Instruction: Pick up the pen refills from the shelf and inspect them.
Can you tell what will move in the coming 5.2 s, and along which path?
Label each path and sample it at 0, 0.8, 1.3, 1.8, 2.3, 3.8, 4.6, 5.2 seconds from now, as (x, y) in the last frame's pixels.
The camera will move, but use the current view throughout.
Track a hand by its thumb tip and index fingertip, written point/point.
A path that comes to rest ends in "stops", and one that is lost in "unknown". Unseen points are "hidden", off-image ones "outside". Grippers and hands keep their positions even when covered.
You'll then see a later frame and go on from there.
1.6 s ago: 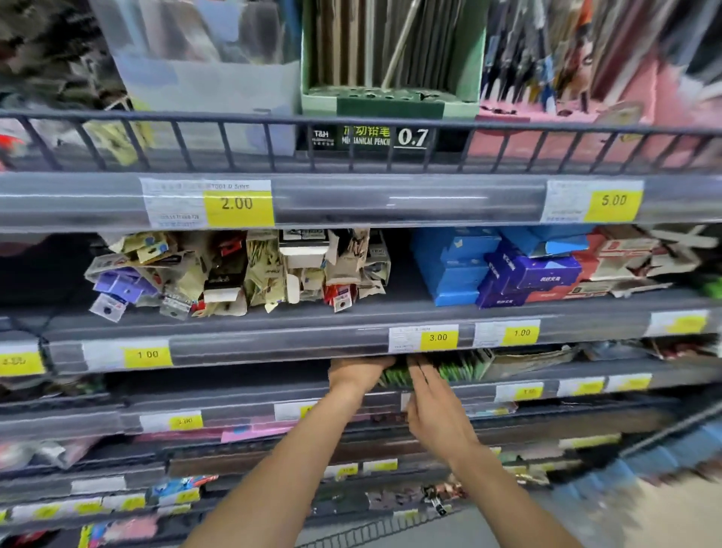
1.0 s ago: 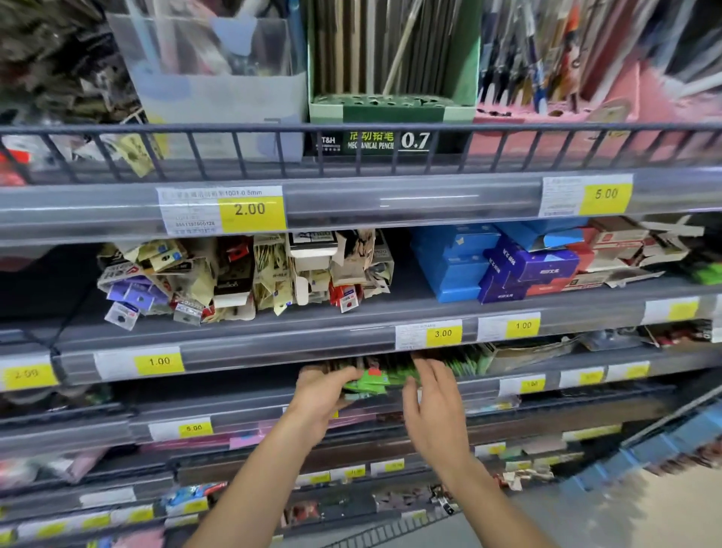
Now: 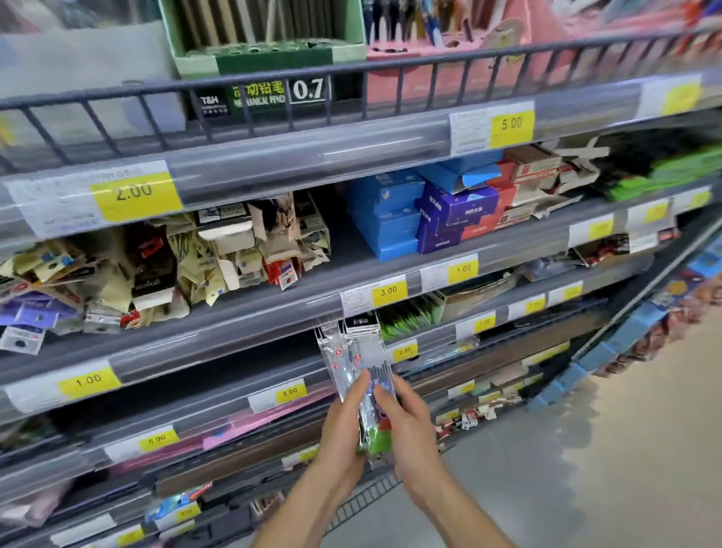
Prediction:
bunch of pen refill packs: (355, 379) outside outside outside (670, 235) outside outside outside
green cartoon refill pack: hidden outside outside outside (637, 174) (609, 173) stops
left hand: (380, 373)/(390, 375) outside outside outside/(717, 252) (709, 234)/(673, 238) outside outside outside
right hand: (372, 390)/(371, 372) outside outside outside (667, 172)/(668, 187) outside outside outside

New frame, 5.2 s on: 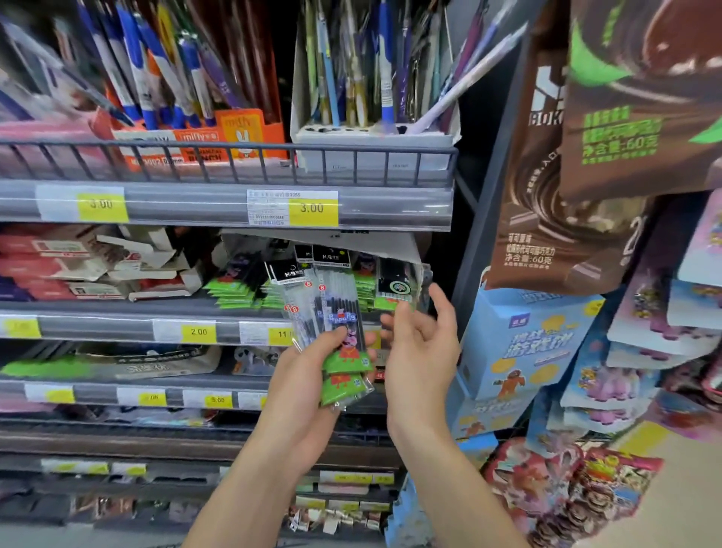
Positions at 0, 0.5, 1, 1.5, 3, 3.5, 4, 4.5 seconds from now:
bunch of pen refill packs: (329, 328) (318, 322) (315, 320) (290, 346) (288, 327) (289, 326) (291, 324) (283, 320)
green cartoon refill pack: (342, 316) (334, 311) (332, 311) (311, 322) (355, 279) (360, 271) stops
green cartoon refill pack: hidden hidden hidden hidden (288, 336) (289, 334) (290, 329) (305, 328)
left hand: (346, 331)/(359, 333) (333, 328)/(348, 329) (333, 324)/(342, 325) (293, 342)/(318, 343) (309, 321)/(314, 317) (309, 320)/(315, 316) (289, 307)/(313, 315) (300, 314)/(316, 314)
right hand: (405, 304)/(427, 282) (390, 295)/(389, 263) (397, 287)/(396, 264) (324, 354)/(306, 339) (365, 284)/(358, 287) (331, 314)/(341, 277) (362, 283)/(372, 264) (317, 341)/(323, 311)

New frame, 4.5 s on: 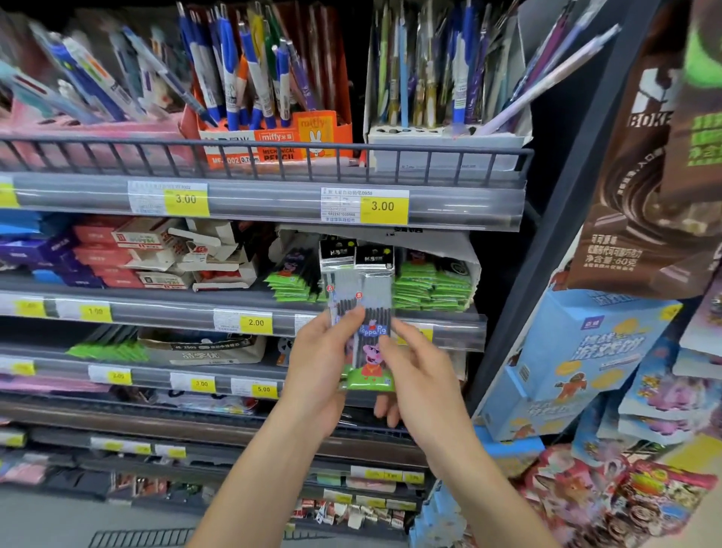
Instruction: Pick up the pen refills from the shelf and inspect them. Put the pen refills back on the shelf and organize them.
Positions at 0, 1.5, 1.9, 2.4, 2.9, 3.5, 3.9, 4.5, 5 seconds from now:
bunch of pen refill packs: (344, 314) (338, 296) (321, 296) (340, 267) (323, 282) (344, 272) (344, 272) hidden hidden
green cartoon refill pack: (371, 322) (369, 275) (378, 261) (378, 261) (378, 261) (378, 261) (378, 261) hidden hidden
left hand: (362, 309)/(376, 309) (356, 286)/(360, 299) (316, 288)/(323, 295) (345, 261)/(328, 263) (316, 293)/(311, 268) (330, 281)/(339, 270) (252, 304)/(254, 294) (12, 414)/(16, 397) (55, 362)/(63, 340)
right hand: (382, 335)/(385, 307) (376, 313)/(371, 288) (390, 287)/(382, 274) (334, 323)/(336, 303) (335, 272)/(337, 265) (390, 283)/(386, 272) (343, 308)/(337, 294) (64, 385)/(74, 357) (77, 387)/(90, 355)

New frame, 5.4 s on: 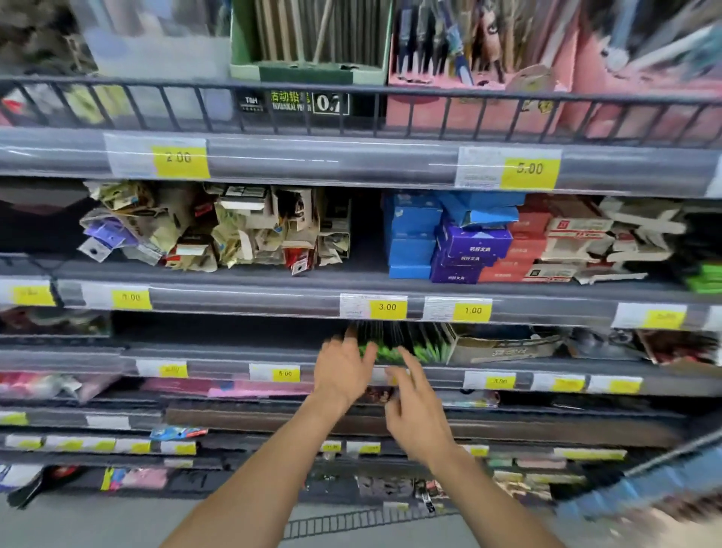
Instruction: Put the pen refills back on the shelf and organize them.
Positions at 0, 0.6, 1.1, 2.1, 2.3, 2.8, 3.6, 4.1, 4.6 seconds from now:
second bunch of pen refill packs: (378, 345) (378, 344) (354, 366) (316, 385) (308, 383) (316, 379) (333, 364) (356, 391) (564, 477)
green cartoon refill pack: hidden hidden hidden hidden hidden hidden hidden (368, 392) (626, 503)
left hand: (370, 343)/(358, 342) (376, 334)/(353, 329) (353, 375)/(322, 341) (338, 387)/(336, 383) (329, 385)/(326, 380) (340, 379)/(332, 372) (355, 366)/(355, 373) (381, 409)/(381, 389) (580, 512)/(586, 482)
right hand: (394, 400)/(385, 376) (405, 391)/(400, 360) (383, 355)/(368, 364) (376, 352)/(398, 343) (401, 367)/(405, 348) (409, 360)/(404, 367) (338, 412)/(336, 399) (384, 435)/(390, 413) outside/(619, 534)

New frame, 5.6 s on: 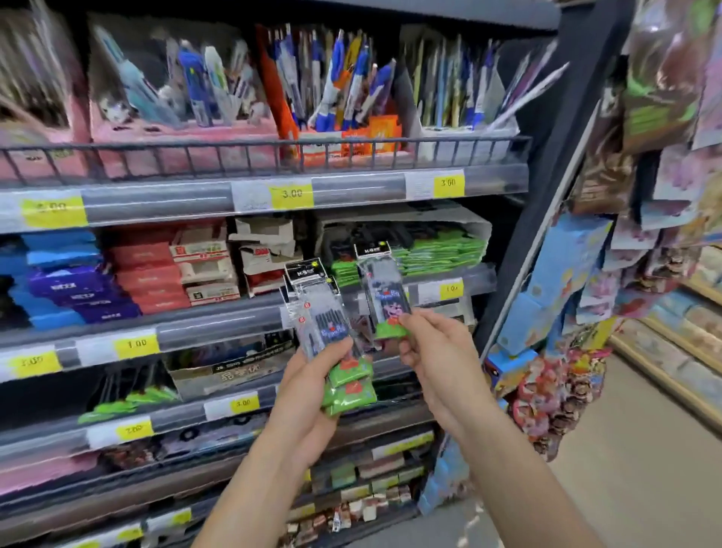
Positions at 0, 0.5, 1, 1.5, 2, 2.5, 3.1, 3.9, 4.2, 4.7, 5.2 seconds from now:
second bunch of pen refill packs: (329, 337) (331, 316) (327, 326) (340, 323) (333, 331) (319, 328) (315, 335) (330, 331) (333, 329) (355, 319) (376, 297)
green cartoon refill pack: (384, 292) (352, 255) (350, 245) (356, 241) (356, 241) (356, 241) hidden hidden hidden hidden hidden
green cartoon refill pack: hidden hidden hidden (339, 314) (358, 320) (363, 319) (353, 252) (343, 244) stops
green cartoon refill pack: hidden hidden hidden hidden hidden hidden hidden hidden hidden (377, 308) (417, 272)
left hand: (356, 341)/(352, 334) (358, 314)/(346, 310) (350, 323)/(343, 316) (355, 309)/(361, 315) (350, 332)/(349, 320) (351, 322)/(341, 314) (336, 326)/(330, 320) (351, 322)/(345, 319) (346, 317)/(348, 317) (368, 321)/(372, 308) (400, 283)/(395, 279)
right hand: (400, 318)/(392, 329) (356, 250)/(360, 258) (353, 262)/(349, 251) (365, 316)/(355, 310) (380, 332)/(378, 310) (379, 338)/(375, 311) (360, 250)/(359, 253) (355, 258)/(351, 245) (360, 260)/(352, 246) (391, 326)/(383, 309) (430, 299)/(423, 284)

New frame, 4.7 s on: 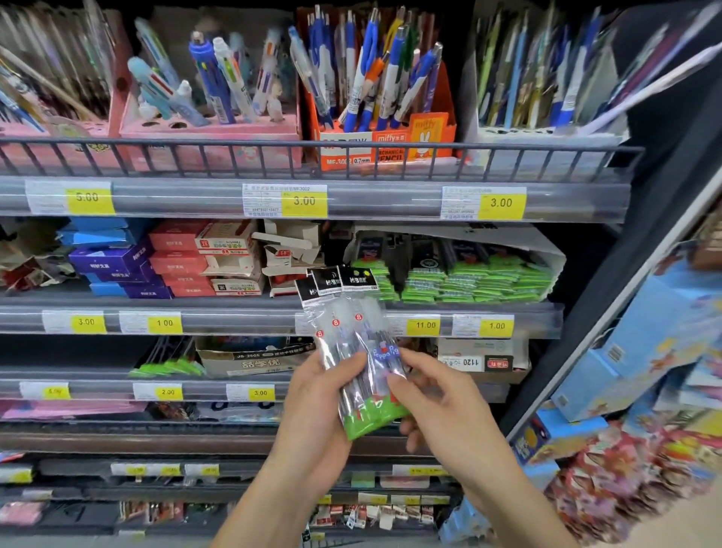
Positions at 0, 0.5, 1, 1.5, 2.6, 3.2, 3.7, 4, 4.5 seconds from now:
second bunch of pen refill packs: (352, 350) (381, 330) (373, 331) (378, 335) (423, 337) (419, 337) (428, 335) (434, 332) (448, 322)
green cartoon refill pack: (378, 345) (434, 311) (432, 261) (434, 252) stops
green cartoon refill pack: hidden hidden hidden (386, 342) (457, 344) (492, 288) (485, 258) stops
left hand: (366, 356)/(377, 340) (410, 320)/(412, 311) (394, 319)/(394, 316) (378, 315)/(398, 323) (440, 347)/(454, 343) (431, 325)/(439, 331) (431, 324)/(450, 329) (432, 317)/(453, 322) (442, 323)/(458, 314)
right hand: (389, 370)/(387, 345) (449, 344)/(439, 327) (447, 259)/(457, 258) (451, 271)/(450, 253) (466, 368)/(463, 352) (494, 304)/(489, 310) (482, 289)/(495, 262) (485, 274)/(483, 262) (484, 354)/(478, 330)

